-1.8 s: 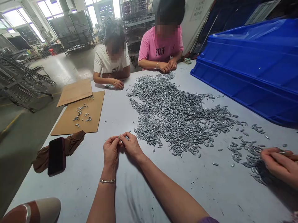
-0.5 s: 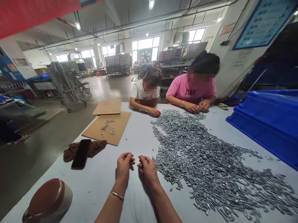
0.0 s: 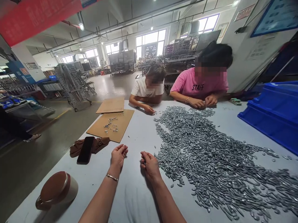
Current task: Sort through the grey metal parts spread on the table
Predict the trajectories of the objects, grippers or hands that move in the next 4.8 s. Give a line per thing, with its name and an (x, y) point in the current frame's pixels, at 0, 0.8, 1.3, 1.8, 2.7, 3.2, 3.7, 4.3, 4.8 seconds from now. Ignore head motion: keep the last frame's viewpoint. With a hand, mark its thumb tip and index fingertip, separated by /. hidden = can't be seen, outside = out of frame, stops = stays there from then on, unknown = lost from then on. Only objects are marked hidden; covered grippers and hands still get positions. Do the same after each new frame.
handful of grey metal parts: hidden hidden (146, 156) (153, 155) (152, 157) (148, 155) (151, 153) (149, 155) (147, 155)
small grey oval metal part: (129, 136) (129, 136) (134, 143) (142, 153) (138, 152) (117, 126) hidden hidden hidden
left hand: (125, 146)/(123, 145) (125, 133)/(124, 131) (134, 136)/(134, 134) (146, 153)/(147, 153) (139, 149)/(138, 148) (124, 130)/(122, 127) (138, 150)/(143, 145) stops
right hand: (142, 151)/(142, 154) (142, 150)/(141, 153) (147, 146)/(146, 148) (156, 148)/(155, 146) (154, 149)/(153, 146) (150, 146)/(148, 145) (161, 145)/(152, 142) (166, 148)/(152, 142) (166, 149)/(150, 142)

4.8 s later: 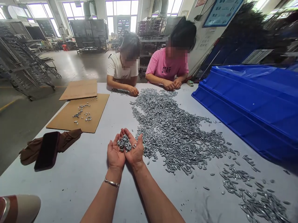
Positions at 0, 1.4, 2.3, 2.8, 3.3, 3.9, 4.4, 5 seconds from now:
handful of grey metal parts: (124, 143) (124, 144) (122, 147) (121, 148) (121, 147) (116, 143) (115, 141) (118, 143)
left hand: (113, 140)/(118, 135) (112, 140)/(119, 135) (114, 141)/(119, 136) (117, 141)/(119, 134) (116, 141)/(119, 134) (110, 138)/(114, 131) (109, 137)/(112, 129) (107, 135)/(116, 131)
right hand: (142, 133)/(126, 129) (140, 133)/(126, 129) (139, 136)/(124, 128) (143, 132)/(129, 126) (140, 132)/(127, 126) (134, 135)/(124, 133) (131, 136)/(123, 134) (130, 136)/(124, 133)

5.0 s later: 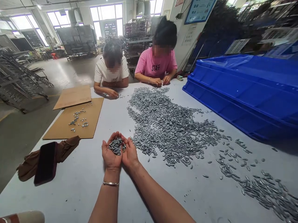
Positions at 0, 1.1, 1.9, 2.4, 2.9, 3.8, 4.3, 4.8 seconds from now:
handful of grey metal parts: (116, 146) (117, 148) (117, 148) (120, 148) (121, 147) (129, 140) (128, 140) (127, 142)
left hand: (105, 140)/(113, 134) (100, 141)/(113, 134) (100, 142)/(112, 133) (102, 142)/(113, 132) (104, 145)/(109, 131) (128, 145)/(131, 141) (130, 144)/(132, 142) (121, 139)/(122, 139)
right hand: (128, 137)/(122, 135) (126, 138)/(120, 136) (125, 138)/(118, 136) (125, 139)/(118, 136) (124, 139)/(119, 137) (133, 132)/(127, 129) (132, 133)/(126, 130) (130, 133)/(125, 132)

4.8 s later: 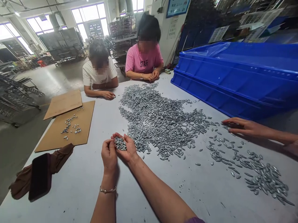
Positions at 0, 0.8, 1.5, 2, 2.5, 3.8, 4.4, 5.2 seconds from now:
handful of grey metal parts: (120, 144) hidden hidden hidden hidden (116, 152) (120, 151) (122, 144)
small grey oval metal part: (112, 139) (110, 149) (110, 148) (110, 150) (110, 150) (110, 145) hidden hidden
left hand: (113, 142)/(114, 142) (109, 144)/(108, 146) (109, 144)/(109, 143) (110, 146)/(109, 143) (109, 147)/(109, 144) (109, 143)/(111, 142) (105, 142)/(104, 142) (118, 143)/(119, 142)
right hand: (122, 135)/(118, 134) (109, 144)/(112, 147) (110, 145)/(112, 147) (110, 145)/(111, 148) (110, 146)/(111, 149) (109, 146)/(111, 146) (116, 141)/(115, 141) (121, 138)/(119, 135)

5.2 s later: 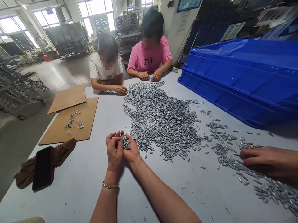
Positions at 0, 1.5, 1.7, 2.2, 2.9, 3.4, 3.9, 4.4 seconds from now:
handful of grey metal parts: (125, 142) (122, 143) (120, 144) (120, 145) (119, 150) (116, 148) (111, 148) (109, 147)
left hand: (121, 140)/(122, 140) (109, 142)/(113, 136) (108, 143)/(112, 137) (108, 144)/(111, 137) (115, 144)/(115, 140) (110, 145)/(111, 138) (106, 143)/(105, 137) (102, 141)/(106, 134)
right hand: (124, 135)/(122, 132) (127, 133)/(119, 130) (128, 132)/(119, 130) (127, 133)/(119, 131) (119, 141)/(114, 131) (135, 132)/(128, 131) (123, 137)/(118, 137) (122, 138)/(117, 137)

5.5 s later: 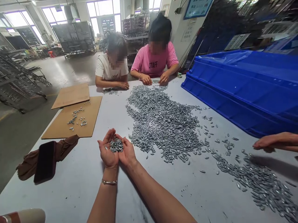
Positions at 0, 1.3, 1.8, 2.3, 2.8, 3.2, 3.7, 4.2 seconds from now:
handful of grey metal parts: (116, 145) (120, 144) (123, 141) (121, 143) (120, 145) (119, 147) (118, 146) (115, 145)
left hand: (98, 140)/(110, 132) (99, 141)/(107, 132) (108, 140)/(115, 134) (110, 142)/(114, 134) (111, 142)/(115, 135) (115, 142)/(117, 135) (112, 142)/(113, 136) (106, 138)/(112, 133)
right hand: (123, 137)/(118, 135) (123, 137)/(119, 134) (130, 131)/(122, 128) (134, 129)/(122, 128) (130, 131)/(121, 127) (126, 135)/(119, 128) (138, 131)/(132, 130) (125, 136)/(122, 136)

